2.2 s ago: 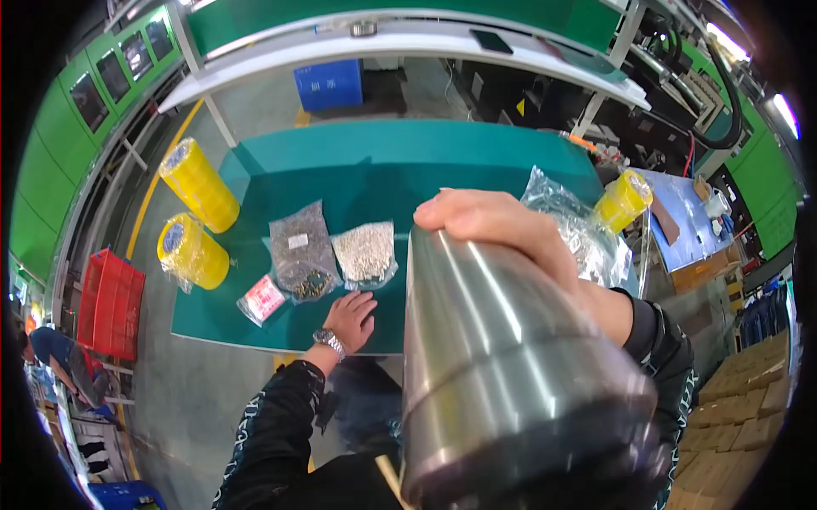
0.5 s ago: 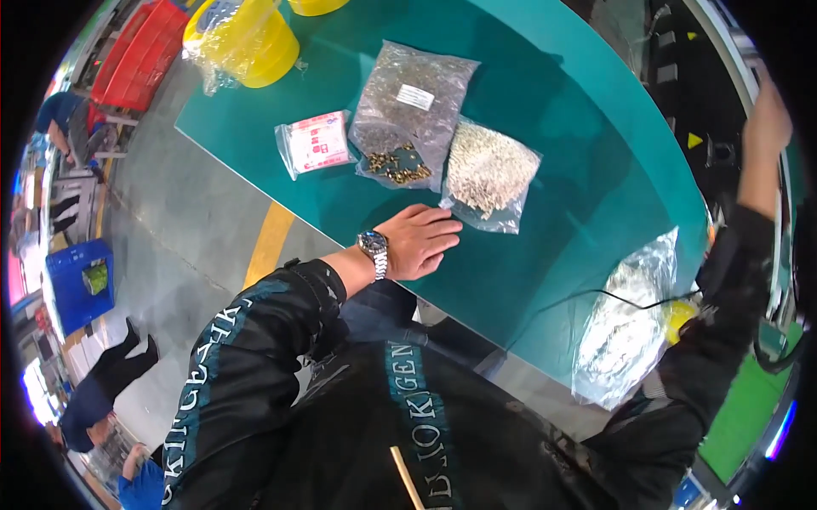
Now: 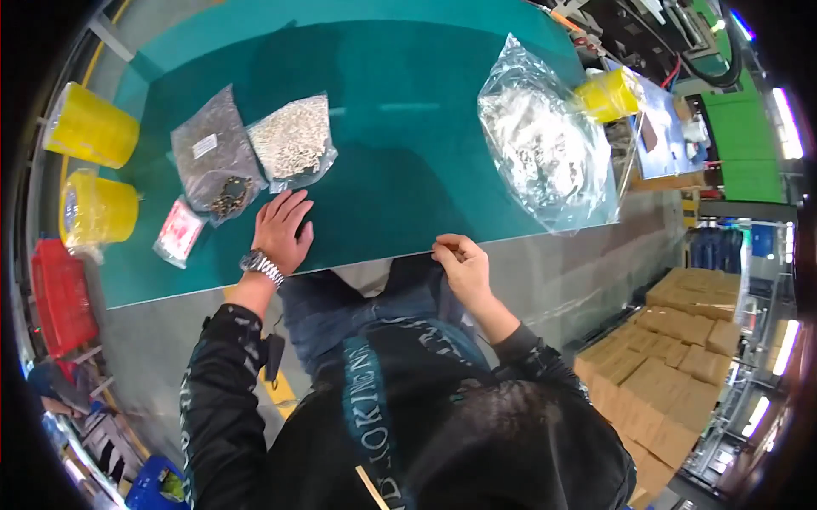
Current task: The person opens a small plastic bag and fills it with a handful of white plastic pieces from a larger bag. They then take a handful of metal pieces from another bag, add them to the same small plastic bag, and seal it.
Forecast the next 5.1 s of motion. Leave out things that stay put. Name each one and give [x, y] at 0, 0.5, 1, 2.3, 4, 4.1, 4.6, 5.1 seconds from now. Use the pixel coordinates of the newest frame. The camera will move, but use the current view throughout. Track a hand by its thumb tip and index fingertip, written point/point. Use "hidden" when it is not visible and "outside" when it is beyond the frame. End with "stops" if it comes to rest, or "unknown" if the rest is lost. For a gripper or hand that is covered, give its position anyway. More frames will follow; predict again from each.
red and white packet of zip bags: [179, 232] [190, 220] [224, 231] [388, 245] [402, 224] [403, 223] [404, 241] [396, 227]
left hand: [313, 222]/[316, 202] [196, 231]/[183, 210] [213, 243]/[220, 233] [374, 235]/[374, 236] [408, 212]/[401, 212] [405, 214]/[404, 213] [393, 243]/[385, 234] [386, 229]/[386, 218]
right hand: [437, 248]/[436, 240] [457, 288]/[455, 276] [438, 280]/[434, 267] [407, 229]/[410, 210] [412, 214]/[412, 225] [410, 214]/[411, 225] [419, 221]/[420, 228] [396, 206]/[389, 208]

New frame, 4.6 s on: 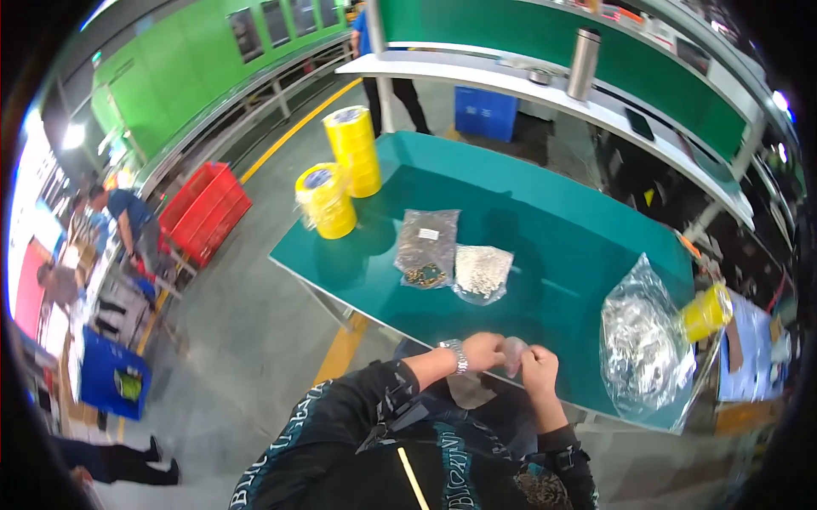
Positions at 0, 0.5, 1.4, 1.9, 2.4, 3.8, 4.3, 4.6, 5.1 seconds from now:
red and white packet of zip bags: [513, 354] [511, 337] [503, 344] [505, 344] [502, 350] [503, 335] [505, 338] [509, 335] [511, 335]
left hand: [503, 357]/[500, 352] [507, 338]/[510, 332] [495, 337]/[497, 334] [495, 343]/[494, 336] [490, 346]/[492, 332] [494, 324]/[489, 319] [494, 327]/[491, 326] [489, 326]/[490, 323] [486, 325]/[488, 320]
right hand: [528, 350]/[525, 357] [518, 332]/[512, 335] [515, 350]/[527, 335] [527, 343]/[532, 333] [529, 341]/[524, 341] [520, 332]/[529, 320] [517, 335]/[525, 327] [525, 331]/[533, 325] [525, 330]/[532, 323]

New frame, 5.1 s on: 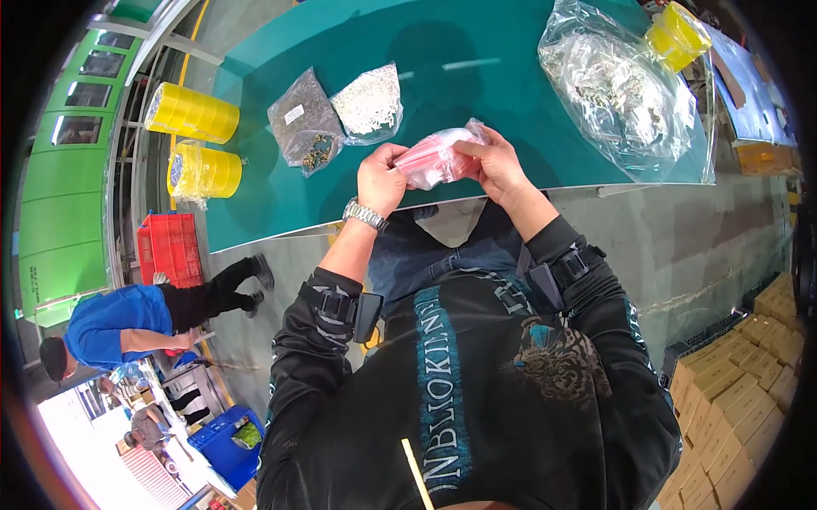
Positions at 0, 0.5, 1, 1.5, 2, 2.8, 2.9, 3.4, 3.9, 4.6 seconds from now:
red and white packet of zip bags: [449, 154] [457, 148] [481, 129] [472, 49] [480, 34] stops
stack of clear zip bags with red strips: [419, 162] [416, 151] [403, 150] [426, 179] [425, 175] [454, 83] [466, 82] stops
left hand: [413, 161]/[412, 155] [418, 160]/[417, 152] [389, 154]/[389, 145] [403, 176]/[407, 171] [407, 168]/[409, 165] [448, 90]/[467, 95] [469, 119]/[479, 129] [371, 234]/[404, 226] [299, 469]/[348, 446] [294, 269]/[284, 254]
right hand: [459, 142]/[469, 126] [456, 137]/[462, 126] [491, 117]/[488, 112] [465, 37]/[468, 31] [466, 61]/[482, 40] [481, 79]/[482, 58] [491, 70]/[491, 49] [489, 96]/[499, 83] [471, 92]/[486, 80] [474, 94]/[484, 78]

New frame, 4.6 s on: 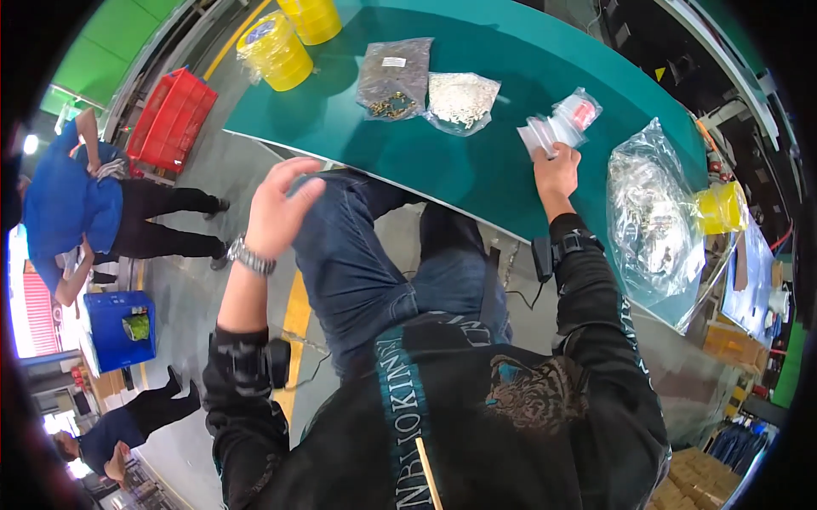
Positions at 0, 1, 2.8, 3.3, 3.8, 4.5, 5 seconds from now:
stack of clear zip bags with red strips: [546, 135] [546, 143] [573, 162] [561, 136] [557, 131] [558, 142] [557, 142]
right hand: [542, 150]/[556, 143] [557, 141]/[585, 138] [594, 152]/[599, 150] [586, 134]/[599, 129] [545, 158]/[550, 156] [556, 156]/[561, 158] [562, 151]/[566, 156]

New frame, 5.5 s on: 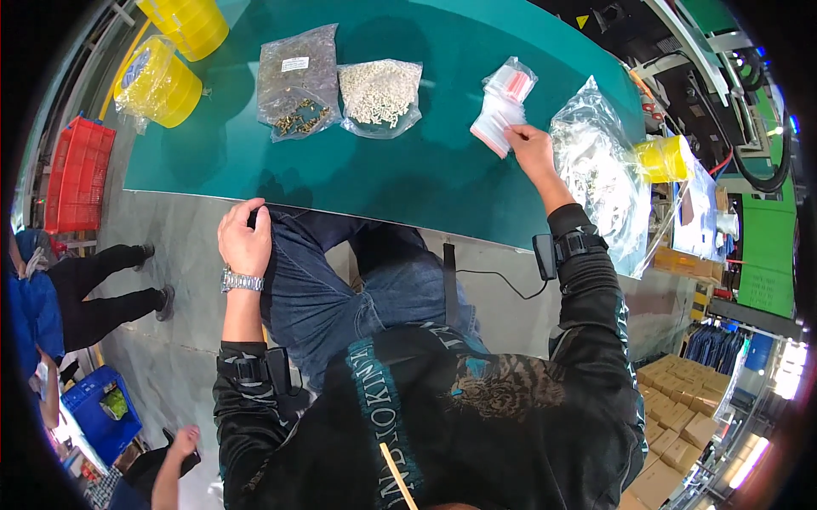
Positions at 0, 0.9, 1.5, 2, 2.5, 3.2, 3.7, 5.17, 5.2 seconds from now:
single small clear zip bag: hidden hidden [380, 184] [384, 186] [398, 183] [400, 176] [409, 171] [403, 172] [396, 173]
left hand: [261, 208]/[259, 203] [261, 205]/[258, 199] [369, 206]/[372, 186] [357, 195]/[356, 192] [362, 183]/[356, 172] [428, 189]/[414, 187] [427, 186]/[422, 189] [411, 188]/[408, 183] [409, 187]/[406, 182]
right hand: [507, 130]/[510, 134] [517, 114]/[515, 117] [410, 195]/[400, 190] [410, 192]/[403, 196] [419, 185]/[424, 199] [428, 172]/[431, 186] [428, 170]/[432, 186] [395, 178]/[416, 201] [395, 178]/[415, 201]

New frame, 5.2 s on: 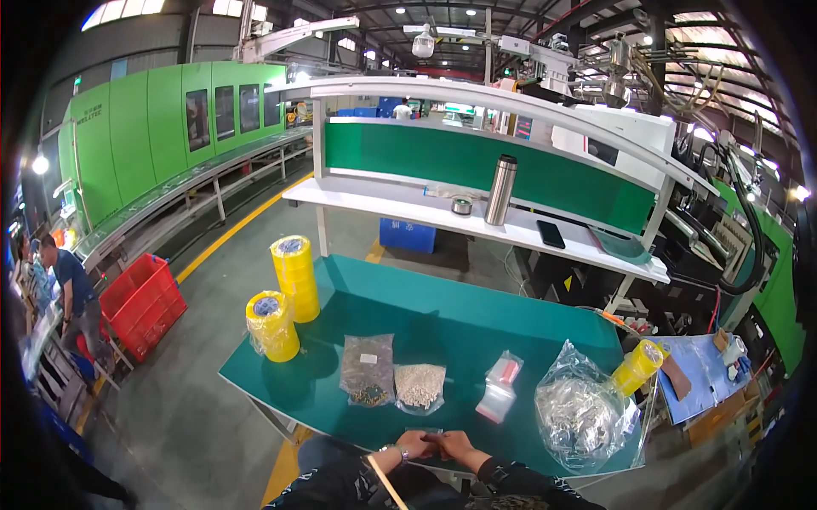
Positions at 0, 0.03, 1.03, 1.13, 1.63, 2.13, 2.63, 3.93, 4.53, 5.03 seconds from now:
single small clear zip bag: [433, 433] [428, 435] [436, 431] [445, 428] hidden hidden hidden [445, 439] [442, 459] [438, 456]
left hand: [438, 445]/[436, 442] [437, 444]/[434, 442] [443, 441]/[442, 441] [448, 445]/[448, 443] [472, 443]/[469, 444] [484, 435]/[482, 441] [484, 434]/[479, 437] [451, 447]/[451, 448] [446, 460]/[446, 464] [441, 459]/[437, 463]
right hand: [428, 436]/[441, 452] [428, 436]/[441, 452] [446, 439]/[446, 444] [453, 438]/[453, 443] [466, 439]/[466, 440] [480, 430]/[483, 431] [487, 427]/[486, 426] [449, 453]/[452, 447] [452, 457]/[450, 460] [449, 455]/[448, 458]

